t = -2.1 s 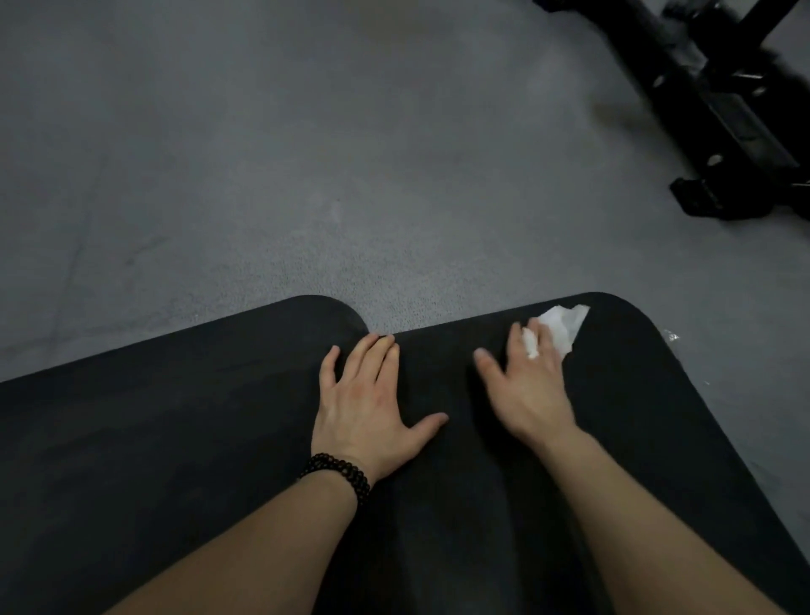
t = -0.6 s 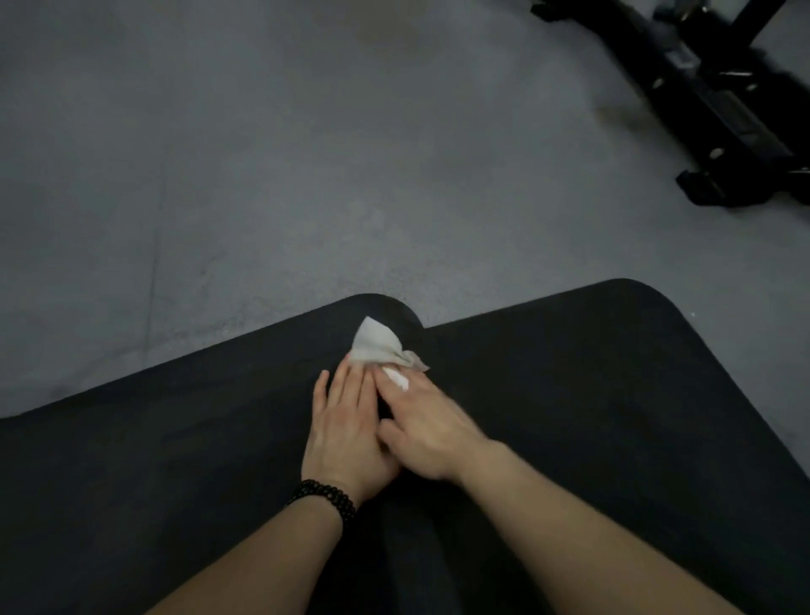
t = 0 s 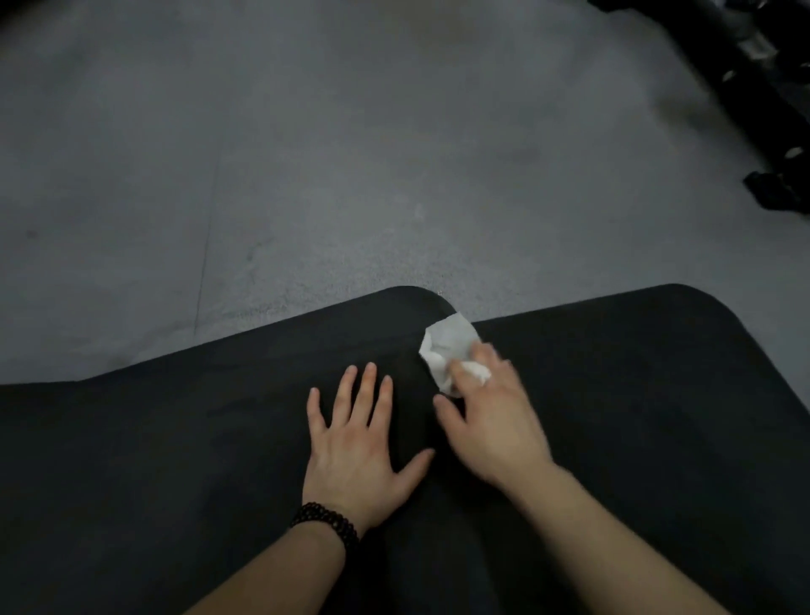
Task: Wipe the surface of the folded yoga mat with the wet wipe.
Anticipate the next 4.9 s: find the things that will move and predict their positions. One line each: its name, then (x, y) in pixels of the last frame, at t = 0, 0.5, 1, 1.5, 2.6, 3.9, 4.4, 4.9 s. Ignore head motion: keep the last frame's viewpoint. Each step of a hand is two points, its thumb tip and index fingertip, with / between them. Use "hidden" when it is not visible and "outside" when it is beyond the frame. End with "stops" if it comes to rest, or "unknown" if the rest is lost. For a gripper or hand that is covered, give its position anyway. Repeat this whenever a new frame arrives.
white wet wipe: (452, 353) (492, 340) (410, 413) (459, 399) (426, 481) (508, 523) (592, 546) (499, 610)
left hand: (425, 450)/(381, 390) (430, 445)/(385, 380) (413, 446)/(386, 374) (434, 463)/(399, 385) (424, 549)/(392, 422) outside/(398, 497) outside/(404, 495) outside/(405, 506)
right hand: (434, 395)/(444, 349) (465, 368)/(490, 330) (395, 461)/(401, 402) (444, 437)/(458, 385) (401, 539)/(411, 464) (476, 577)/(518, 503) (536, 582)/(580, 529) outside/(487, 594)

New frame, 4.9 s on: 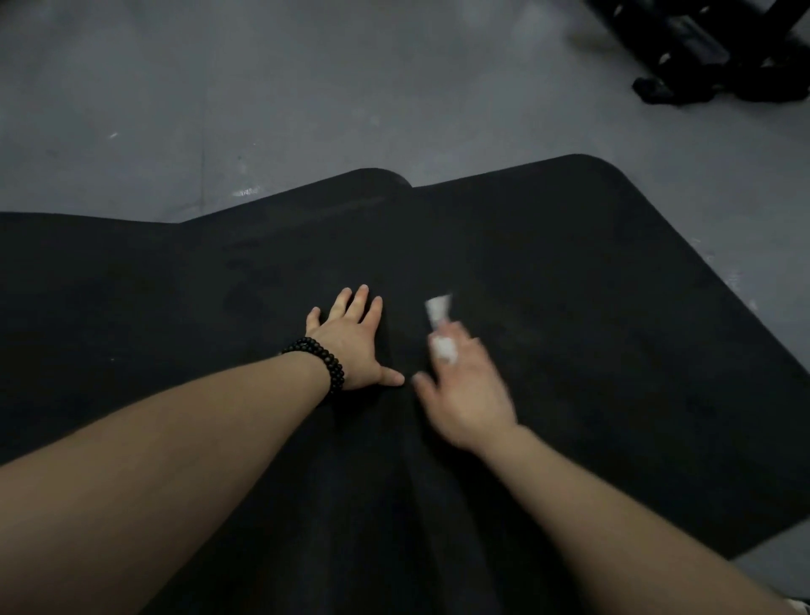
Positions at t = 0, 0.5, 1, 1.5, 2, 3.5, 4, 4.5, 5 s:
white wet wipe: (442, 328) (408, 352) (482, 340) (495, 361) (410, 443) (469, 528) (506, 523) (539, 477) (491, 565)
left hand: (402, 377)/(375, 293) (401, 380)/(385, 303) (406, 423)/(384, 323) (414, 443)/(384, 343) (407, 467)/(387, 352) (475, 561)/(418, 446) outside/(443, 495) outside/(474, 515) outside/(455, 520)
right hand: (414, 372)/(435, 330) (394, 402)/(404, 342) (450, 382)/(478, 338) (456, 406)/(488, 362) (383, 504)/(394, 430) (462, 592)/(455, 508) (503, 598)/(507, 511) (532, 520)/(555, 461) outside/(487, 571)

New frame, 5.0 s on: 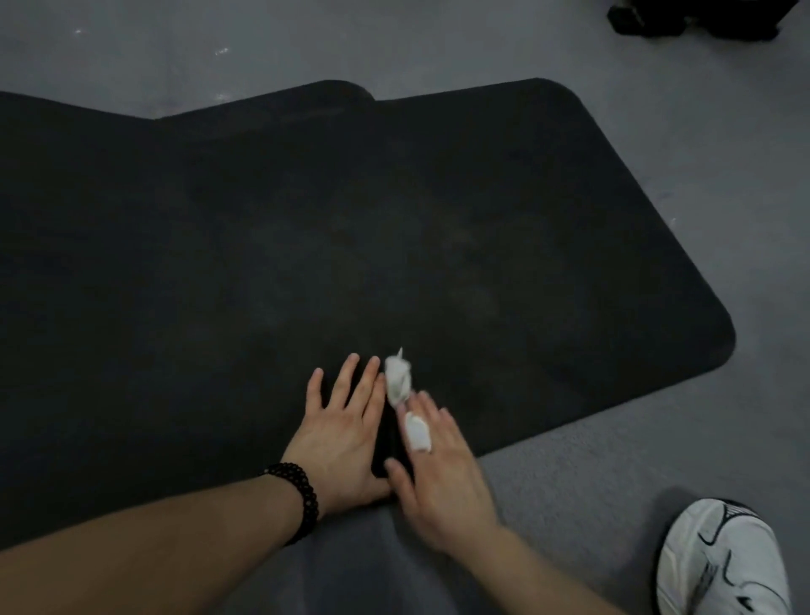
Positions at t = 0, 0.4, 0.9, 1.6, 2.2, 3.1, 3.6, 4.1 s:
white wet wipe: (406, 399) (397, 447) (456, 396) (450, 359) (417, 397) (324, 405) (276, 447) (239, 458)
left hand: (401, 467)/(383, 370) (405, 466)/(382, 372) (405, 470)/(405, 386) (416, 448)/(395, 357) (312, 473)/(296, 361) (251, 498)/(249, 380) (257, 495)/(256, 386) (253, 476)/(256, 381)
right hand: (388, 465)/(404, 405) (368, 523)/(384, 452) (420, 474)/(440, 407) (457, 413)/(441, 355) (367, 464)/(407, 399) (285, 464)/(326, 397) (230, 533)/(260, 455) (226, 535)/(237, 455)

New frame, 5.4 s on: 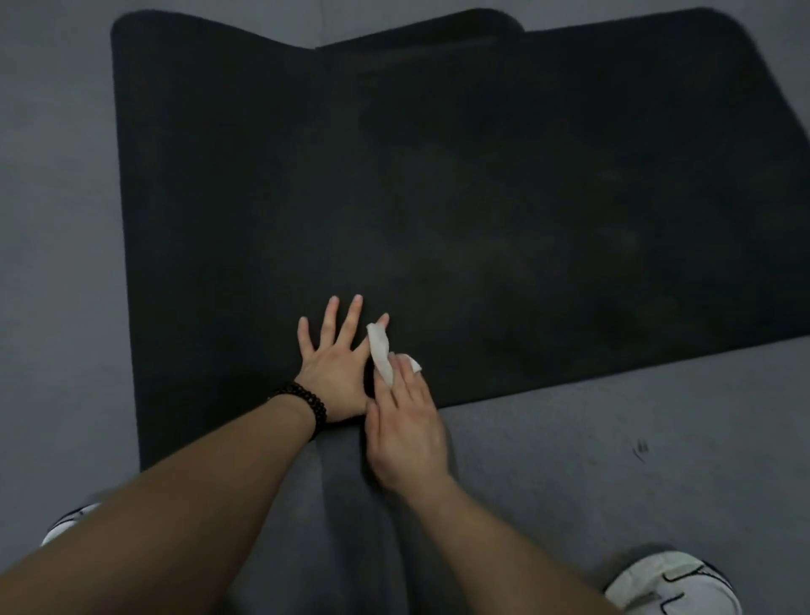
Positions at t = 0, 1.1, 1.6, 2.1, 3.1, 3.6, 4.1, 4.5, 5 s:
white wet wipe: (386, 354) (476, 305) (438, 289) (472, 279) (483, 242) (452, 241) (397, 230) (437, 208) (378, 223)
left hand: (391, 391)/(383, 311) (394, 415)/(378, 301) (395, 414)/(378, 300) (405, 359)/(377, 289) (393, 349)/(359, 274) (385, 314)/(347, 249) (378, 292)/(348, 235) (391, 296)/(346, 228) (372, 275)/(346, 216)
right hand: (366, 408)/(377, 367) (462, 342)/(492, 305) (435, 306)/(458, 275) (503, 291)/(511, 250) (458, 271)/(487, 243) (421, 273)/(444, 239) (370, 279)/(381, 243) (404, 244)/(422, 209) (356, 274)/(364, 236)

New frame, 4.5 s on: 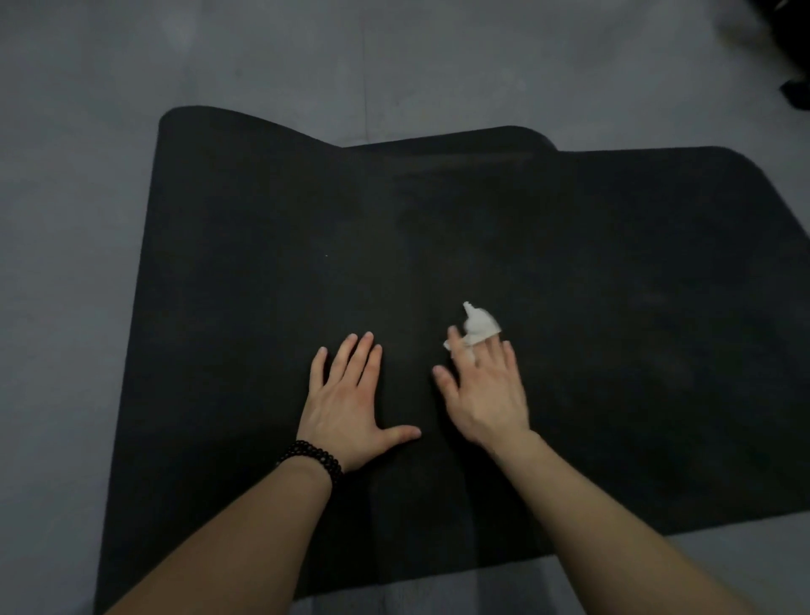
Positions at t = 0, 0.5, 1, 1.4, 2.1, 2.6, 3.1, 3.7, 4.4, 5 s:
white wet wipe: (477, 326) (413, 337) (403, 348) (461, 317) (430, 308) (432, 298) (454, 283) (424, 292) (419, 278) (444, 259)
left hand: (422, 422)/(375, 337) (401, 394)/(377, 323) (392, 380)/(376, 308) (421, 394)/(376, 308) (421, 382)/(379, 303) (411, 368)/(381, 293) (412, 344)/(378, 282) (415, 324)/(381, 288) (416, 320)/(382, 277) (418, 315)/(377, 257)
right hand: (440, 363)/(459, 323) (386, 396)/(395, 347) (384, 390)/(379, 346) (470, 325)/(476, 314) (429, 322)/(442, 314) (456, 308)/(456, 305) (462, 288)/(470, 280) (430, 301)/(427, 292) (420, 292)/(420, 285) (451, 265)/(451, 262)

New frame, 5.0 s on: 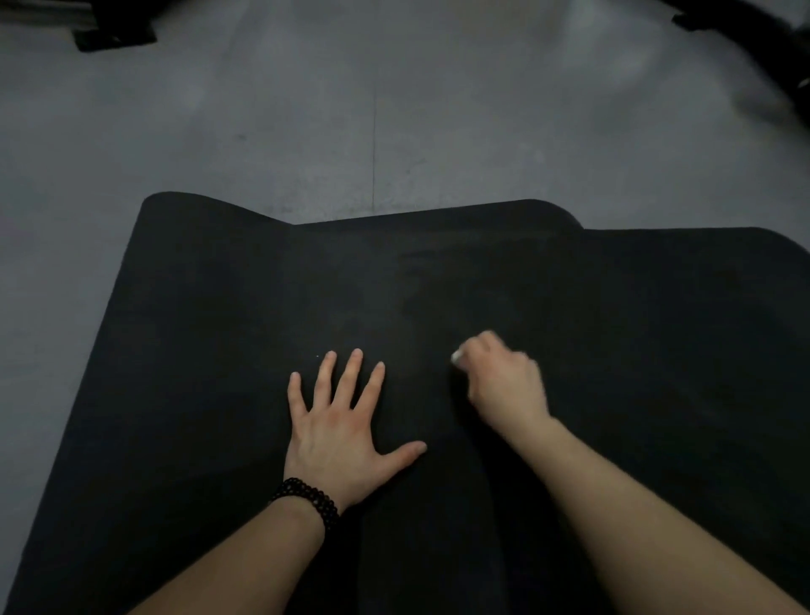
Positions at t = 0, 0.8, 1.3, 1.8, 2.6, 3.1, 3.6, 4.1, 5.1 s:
white wet wipe: (458, 358) (425, 338) (448, 304) (403, 290) (366, 283) (313, 290) (336, 268) (297, 273) (341, 228)
left hand: (426, 438)/(378, 355) (413, 391)/(355, 321) (408, 362)/(350, 299) (398, 350)/(353, 311) (370, 318)/(312, 283) (321, 329)/(312, 301) (321, 322)/(291, 284) (320, 328)/(292, 294) (308, 304)/(272, 283)
right hand: (467, 366)/(467, 361) (426, 338)/(430, 334) (450, 292)/(447, 285) (407, 300)/(401, 293) (377, 298)/(363, 290) (323, 300)/(314, 296) (337, 268)/(335, 265) (309, 288)/(300, 279) (352, 235)/(349, 228)

